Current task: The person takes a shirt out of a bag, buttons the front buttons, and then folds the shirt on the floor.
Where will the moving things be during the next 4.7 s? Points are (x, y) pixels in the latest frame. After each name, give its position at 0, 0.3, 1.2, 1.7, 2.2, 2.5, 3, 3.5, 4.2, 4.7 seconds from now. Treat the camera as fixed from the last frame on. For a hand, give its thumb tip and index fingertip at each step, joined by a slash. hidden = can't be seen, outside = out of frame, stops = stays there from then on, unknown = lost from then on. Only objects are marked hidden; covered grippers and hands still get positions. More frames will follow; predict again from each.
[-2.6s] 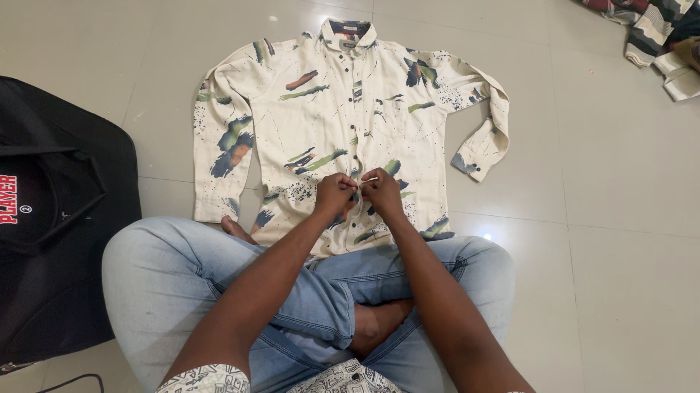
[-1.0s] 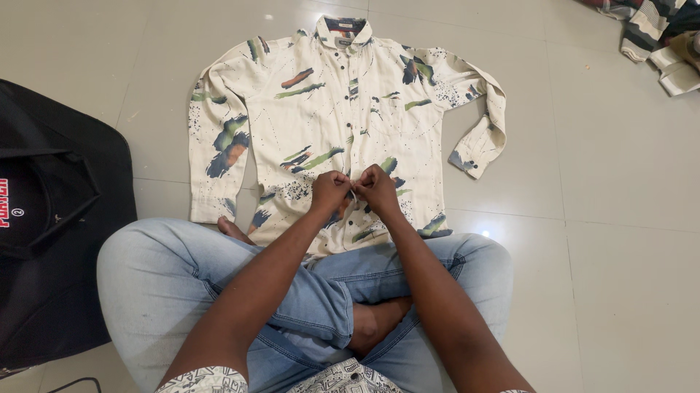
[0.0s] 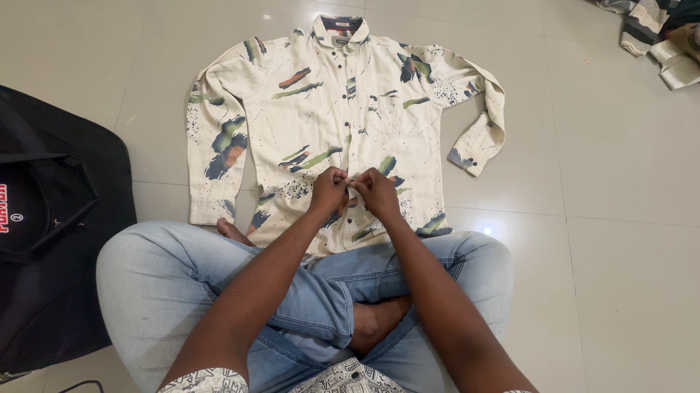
left hand: (348, 180)/(345, 178) (348, 179)/(344, 177) (351, 202)/(322, 166) (358, 209)/(329, 162) (336, 180)/(336, 171) (341, 185)/(342, 181) (343, 186)/(344, 185) (348, 181)/(347, 180) stops
right hand: (353, 188)/(358, 185) (349, 211)/(353, 209) (365, 205)/(395, 163) (361, 193)/(373, 157) (351, 183)/(348, 175) (349, 184)/(354, 182) (358, 184)/(363, 177) (356, 181)/(354, 180) (356, 179)/(362, 169) (355, 179)/(360, 169)

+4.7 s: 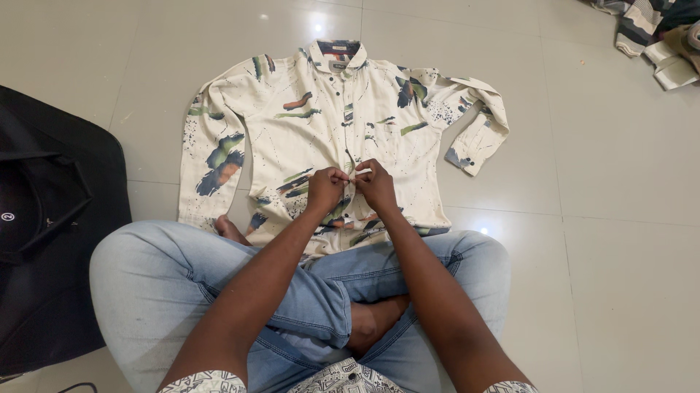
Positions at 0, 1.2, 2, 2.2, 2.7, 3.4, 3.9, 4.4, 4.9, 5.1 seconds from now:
left hand: (345, 181)/(346, 179) (344, 180)/(343, 181) (345, 181)/(342, 181) (345, 180)/(342, 179) (344, 180)/(341, 175) (341, 181)/(337, 175) (349, 189)/(329, 165) (356, 203)/(320, 156) (353, 213)/(327, 154) (351, 218)/(327, 158)
right hand: (355, 181)/(359, 170) (352, 185)/(356, 176) (351, 186)/(356, 181) (351, 186)/(354, 180) (350, 186)/(350, 180) (351, 192)/(358, 181) (365, 187)/(377, 169) (375, 193)/(396, 156) (367, 179)/(381, 145) (362, 195)/(378, 144)

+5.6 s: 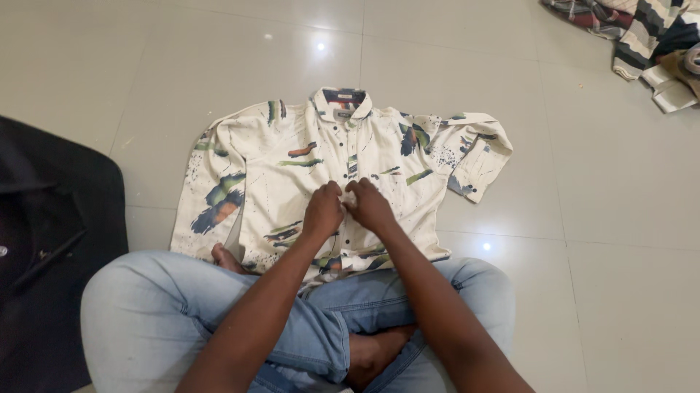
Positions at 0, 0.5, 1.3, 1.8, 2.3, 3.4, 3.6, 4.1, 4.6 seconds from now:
right hand: (346, 204)/(350, 191) (351, 201)/(348, 197) (353, 199)/(352, 195) (351, 195)/(350, 196) (352, 193)/(350, 195) (354, 192)/(361, 181) (352, 190)/(359, 180) stops

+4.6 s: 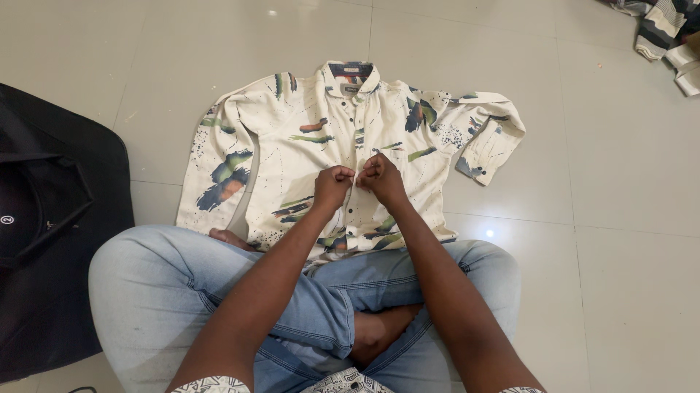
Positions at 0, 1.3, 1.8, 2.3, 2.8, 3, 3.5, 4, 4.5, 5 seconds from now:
cream shirt with paint-stroke print: (353, 169) (350, 168) (348, 171) (356, 177) (351, 185) (350, 184) stops
left hand: (350, 179)/(352, 176) (350, 179)/(344, 172) (356, 205)/(323, 161) (366, 207)/(334, 158) (351, 178)/(339, 163) (347, 178)/(346, 170) (348, 184)/(349, 178) (349, 185)/(348, 180) (351, 176)/(351, 174) (349, 175)/(346, 173)
right hand: (361, 178)/(367, 169) (358, 183)/(360, 176) (376, 203)/(401, 153) (374, 186)/(396, 150) (378, 172)/(381, 162) (361, 179)/(359, 167) (359, 179)/(366, 175) (361, 181)/(368, 170) (358, 174)/(356, 176) (362, 174)/(365, 166)

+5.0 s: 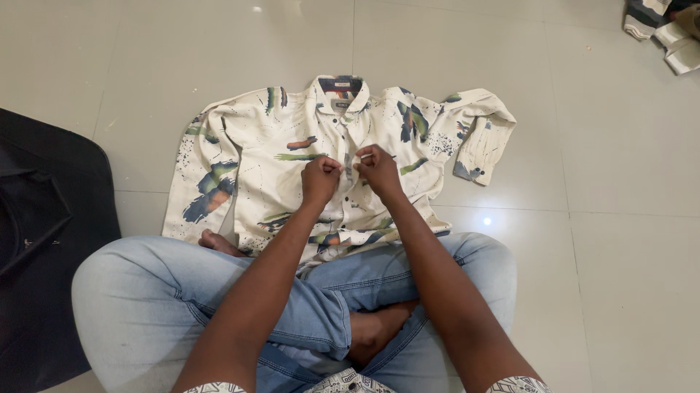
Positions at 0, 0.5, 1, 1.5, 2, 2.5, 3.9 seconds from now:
left hand: (341, 168)/(339, 167) (341, 168)/(341, 165) (342, 169)/(342, 166) (345, 168)/(344, 168) (345, 168)/(343, 169) (344, 169)/(337, 163) (340, 175)/(330, 146)

